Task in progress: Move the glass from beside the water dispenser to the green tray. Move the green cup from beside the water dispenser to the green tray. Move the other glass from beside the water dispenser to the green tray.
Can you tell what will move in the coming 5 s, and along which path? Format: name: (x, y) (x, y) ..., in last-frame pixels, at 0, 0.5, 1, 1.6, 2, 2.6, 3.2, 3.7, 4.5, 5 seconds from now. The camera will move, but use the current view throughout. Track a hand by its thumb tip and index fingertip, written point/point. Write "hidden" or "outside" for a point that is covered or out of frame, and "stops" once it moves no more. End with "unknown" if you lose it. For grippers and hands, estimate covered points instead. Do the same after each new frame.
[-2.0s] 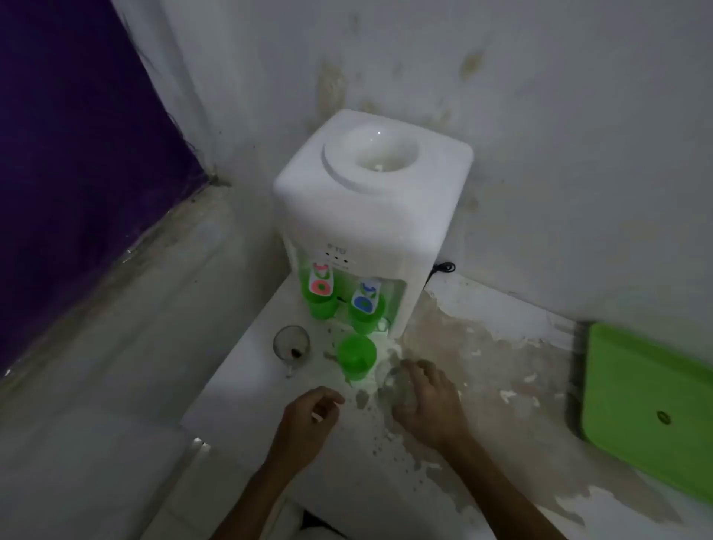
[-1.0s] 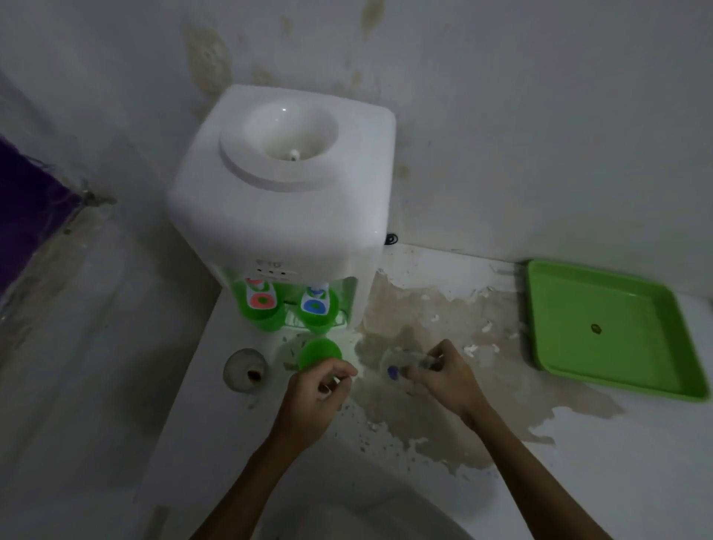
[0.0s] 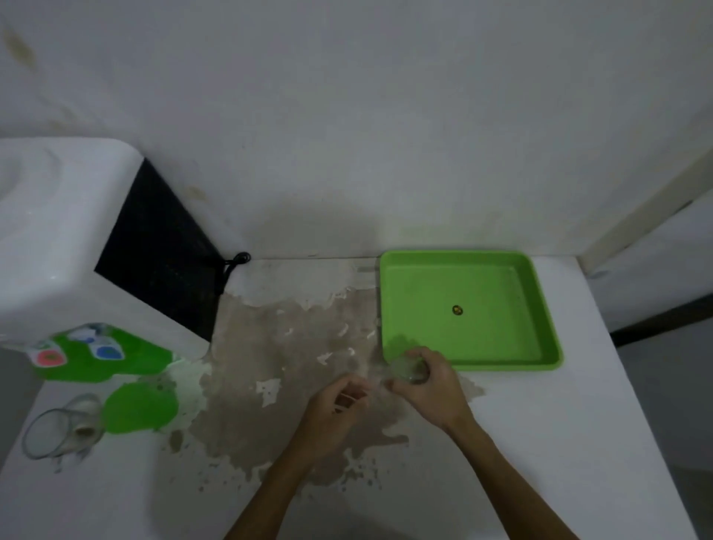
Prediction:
clear glass mug with blue print: (403, 371) (415, 332) stops
green plastic cup: (139, 407) (139, 407) (139, 407) (144, 400) (228, 396) (377, 386) (473, 325) (465, 337) stops
left hand: (368, 399)/(373, 390) (372, 368)/(378, 362) (291, 377)/(294, 368) (152, 417)/(121, 386) (203, 400)/(187, 383) (338, 394)/(334, 382) (387, 374)/(389, 366) (357, 373)/(363, 363) (123, 476)/(119, 471) (61, 447)/(21, 418)
right hand: (385, 386)/(403, 361) (407, 351)/(415, 317) (367, 358)/(370, 343) (235, 409)/(233, 400) (249, 382)/(258, 376) (380, 362)/(384, 360) (457, 333)/(485, 309) (455, 364)/(485, 312) (204, 428)/(202, 423) (133, 431)/(127, 427)

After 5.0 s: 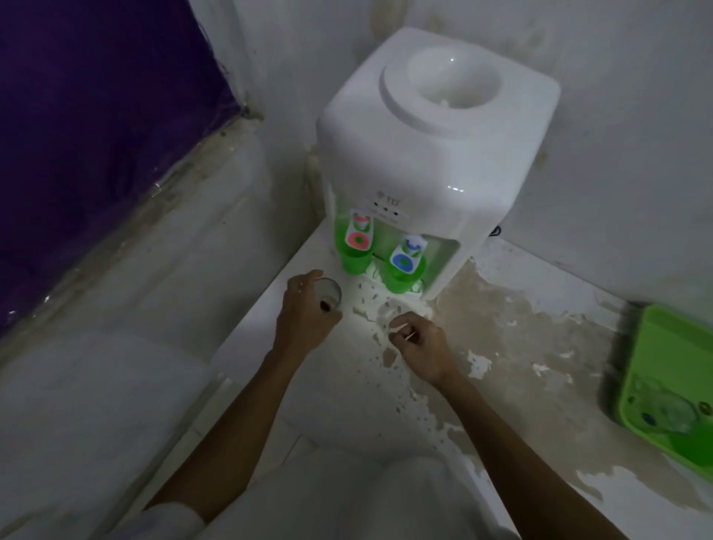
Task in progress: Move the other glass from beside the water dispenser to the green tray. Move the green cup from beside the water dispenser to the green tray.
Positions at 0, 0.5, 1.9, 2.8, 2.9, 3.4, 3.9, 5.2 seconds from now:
clear glass mug with brown mark: (325, 296) (345, 306) outside outside outside outside stops
green plastic cup: (402, 275) (402, 275) (402, 275) (402, 275) (402, 275) (402, 275) (402, 275) (525, 368)
left hand: (340, 315)/(320, 275) (361, 328)/(352, 291) outside (698, 442)/outside (696, 442)/outside (573, 411)/(595, 411) (404, 330)/(403, 299) (544, 344)/(502, 361)
right hand: (393, 336)/(392, 331) (434, 350)/(432, 347) outside outside outside (665, 437)/(664, 430) (483, 348)/(484, 351) (549, 374)/(532, 368)

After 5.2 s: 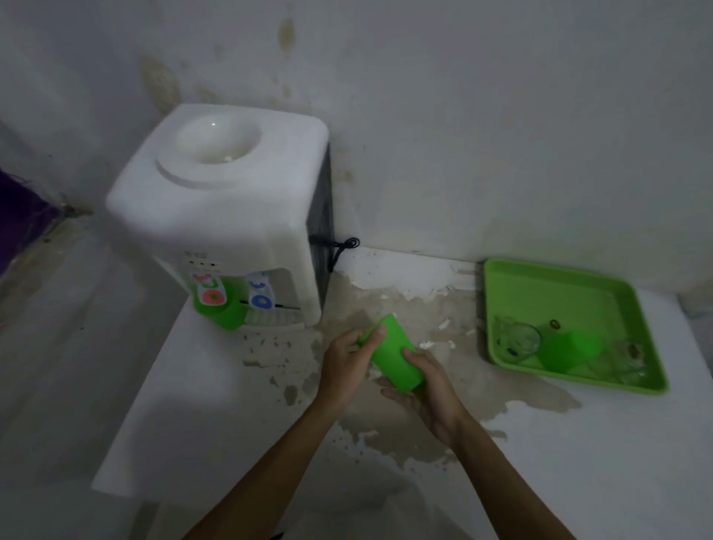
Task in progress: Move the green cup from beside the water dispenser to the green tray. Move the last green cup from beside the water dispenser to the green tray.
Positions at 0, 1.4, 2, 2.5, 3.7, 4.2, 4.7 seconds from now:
green plastic cup: (393, 353) (542, 305) stops
green plastic cup: (223, 308) (223, 308) (223, 308) (223, 308) (260, 350) (376, 341) (528, 336)
left hand: (381, 328)/(358, 356) (514, 336)/(523, 334) (459, 342)/(465, 339) (289, 358)/(292, 352) (254, 344)/(238, 342) (369, 347)/(355, 331) (469, 358)/(469, 346)
right hand: (399, 351)/(396, 350) (540, 316)/(564, 292) (513, 313)/(518, 309) (347, 330)/(344, 329) (293, 344)/(294, 342) (393, 329)/(379, 340) (544, 326)/(565, 323)

